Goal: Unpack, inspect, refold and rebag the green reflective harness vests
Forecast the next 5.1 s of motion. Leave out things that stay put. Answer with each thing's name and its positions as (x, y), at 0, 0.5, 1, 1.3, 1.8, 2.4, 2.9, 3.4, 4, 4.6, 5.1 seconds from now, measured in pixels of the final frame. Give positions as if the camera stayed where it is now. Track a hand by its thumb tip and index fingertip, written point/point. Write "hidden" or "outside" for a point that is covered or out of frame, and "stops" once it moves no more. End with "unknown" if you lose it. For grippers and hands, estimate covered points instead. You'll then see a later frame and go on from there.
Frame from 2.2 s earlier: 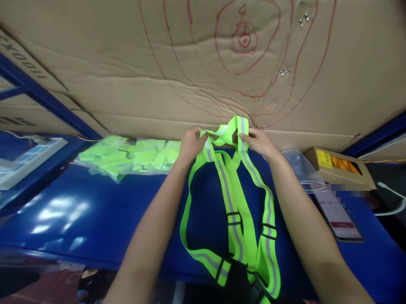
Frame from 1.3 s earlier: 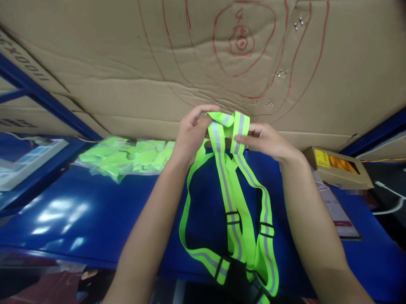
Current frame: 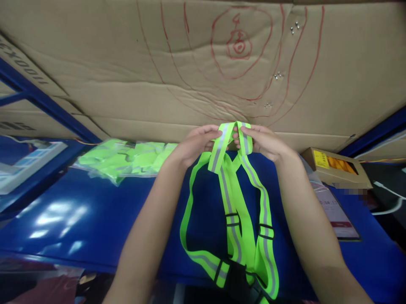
green reflective harness vest: (233, 198) (233, 199) (233, 197) (235, 197) (237, 198) (239, 212) (260, 214) (252, 204) (253, 209) (251, 217) (252, 221)
left hand: (225, 133)/(224, 135) (228, 139)/(228, 143) (227, 141)/(229, 131) (225, 146)/(227, 131) (264, 296)/(256, 243) (244, 299)/(249, 286) outside outside/(263, 284) outside/(272, 290) (251, 303)/(266, 289) outside/(267, 294)
right hand: (239, 128)/(235, 132) (242, 118)/(239, 137) (237, 129)/(239, 131) (240, 127)/(239, 127) (242, 127)/(243, 126) (241, 123)/(250, 130) (264, 103)/(275, 96) (236, 112)/(243, 101) (241, 129)/(243, 123) (237, 142)/(241, 139) (264, 187)/(264, 168)

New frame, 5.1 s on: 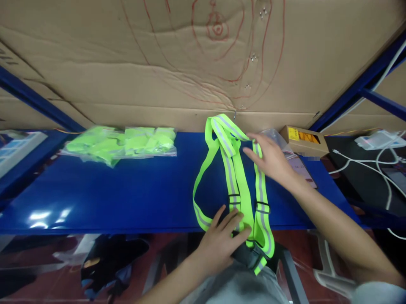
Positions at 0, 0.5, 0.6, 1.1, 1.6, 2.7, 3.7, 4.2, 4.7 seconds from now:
green reflective harness vest: (236, 182) (237, 181) (238, 182) (236, 183) (236, 182) (234, 184) (234, 183) (230, 185) (227, 185)
left hand: (234, 248)/(249, 230) (237, 267)/(249, 230) (225, 246)/(229, 231) (221, 227)/(227, 221) (218, 221)/(222, 211) (229, 220)/(230, 218) (224, 200)/(235, 196) (209, 231)/(228, 227) (217, 237)/(227, 237)
right hand: (244, 153)/(243, 139) (256, 224)/(246, 205) (255, 224)/(246, 205) (254, 224)/(249, 206) (258, 216)/(254, 204) (249, 214)/(242, 208) (249, 217)/(243, 209) (253, 232)/(245, 225) (253, 246)/(242, 236)

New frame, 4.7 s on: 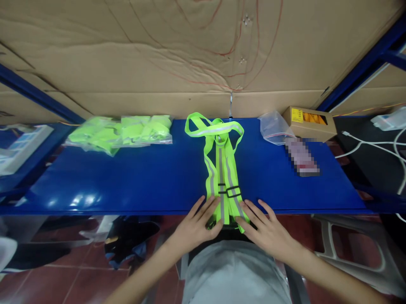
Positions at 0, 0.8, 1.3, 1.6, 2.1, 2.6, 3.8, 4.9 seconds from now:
left hand: (212, 219)/(222, 219) (218, 237)/(224, 217) (211, 228)/(217, 226) (213, 232)/(219, 227) (211, 224)/(218, 224) (220, 232)/(217, 217) (202, 219)/(206, 207) (213, 219)/(207, 195)
right hand: (248, 228)/(236, 219) (241, 238)/(235, 226) (242, 239)/(232, 222) (245, 233)/(231, 221) (244, 225)/(235, 225) (236, 236)/(230, 211) (235, 227)/(230, 209) (233, 199)/(229, 196)

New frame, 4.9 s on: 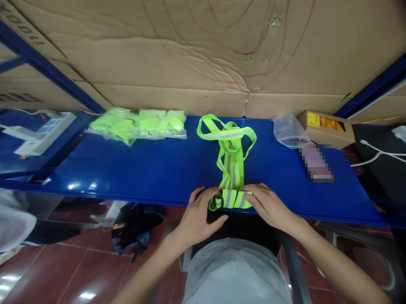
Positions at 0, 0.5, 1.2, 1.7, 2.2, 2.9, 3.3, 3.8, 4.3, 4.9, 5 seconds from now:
green reflective harness vest: (232, 165) (233, 165) (233, 166) (238, 167) (239, 169) (236, 162) (232, 166) (232, 170) stops
left hand: (224, 214)/(220, 191) (229, 208)/(220, 189) (231, 207)/(223, 189) (229, 185)/(223, 181) (222, 159)/(226, 148) (215, 78)/(213, 79) (219, 109)/(219, 103) (213, 141)/(226, 130) (219, 127)/(222, 127) (200, 128)/(215, 110) (208, 130)/(224, 117)
right hand: (246, 197)/(241, 194) (241, 186)/(243, 185) (243, 206)/(237, 195) (244, 191)/(241, 180) (246, 192)/(241, 183) (249, 195)/(241, 187) (248, 193)/(239, 186) (248, 197)/(238, 190) (250, 197)/(241, 192) stops

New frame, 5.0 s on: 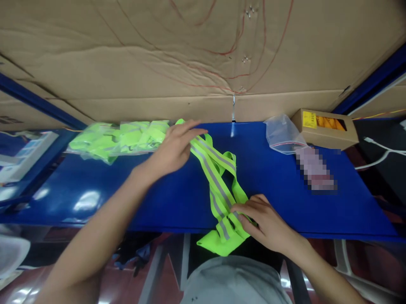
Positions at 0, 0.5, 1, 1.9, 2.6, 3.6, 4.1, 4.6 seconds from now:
green reflective harness vest: (219, 191) (222, 190) (224, 178) (223, 167) (218, 166) (223, 173) (221, 172) (223, 167)
left hand: (190, 143)/(207, 128) (228, 152)/(230, 144) (229, 142)/(228, 130) (227, 141)/(226, 132) unknown
right hand: (240, 218)/(230, 214) (241, 217)/(231, 210) (242, 219)/(230, 214) (227, 195)/(237, 200) (222, 189)/(217, 185) (221, 206)/(216, 195) (222, 190)/(217, 186) (223, 193)/(220, 181)

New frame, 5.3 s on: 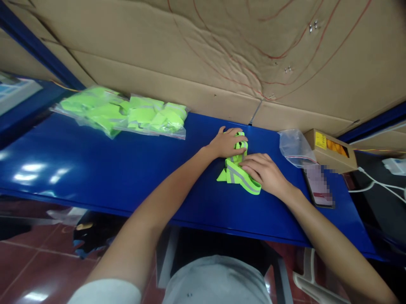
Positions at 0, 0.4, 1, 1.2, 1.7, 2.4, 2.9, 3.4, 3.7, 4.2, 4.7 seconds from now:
green reflective harness vest: (237, 168) (238, 164) (237, 162) (236, 160) (240, 160) (244, 155) (240, 152) (243, 165) (241, 166) (237, 163) (237, 161)
left hand: (244, 149)/(247, 142) (245, 150)/(247, 141) (245, 145)/(246, 142) (244, 145)/(246, 141) (244, 146)/(246, 141) (243, 144)/(245, 140) (241, 140)/(242, 134) (247, 151)/(249, 144) stops
right hand: (244, 168)/(239, 167) (243, 173)/(238, 160) (244, 178)/(239, 164) (243, 176)/(238, 161) (249, 175)/(247, 162) (261, 164)/(243, 158) (255, 161)/(240, 152) (248, 168)/(233, 158) (243, 165)/(228, 157) (244, 166)/(233, 155) (240, 177)/(236, 156)

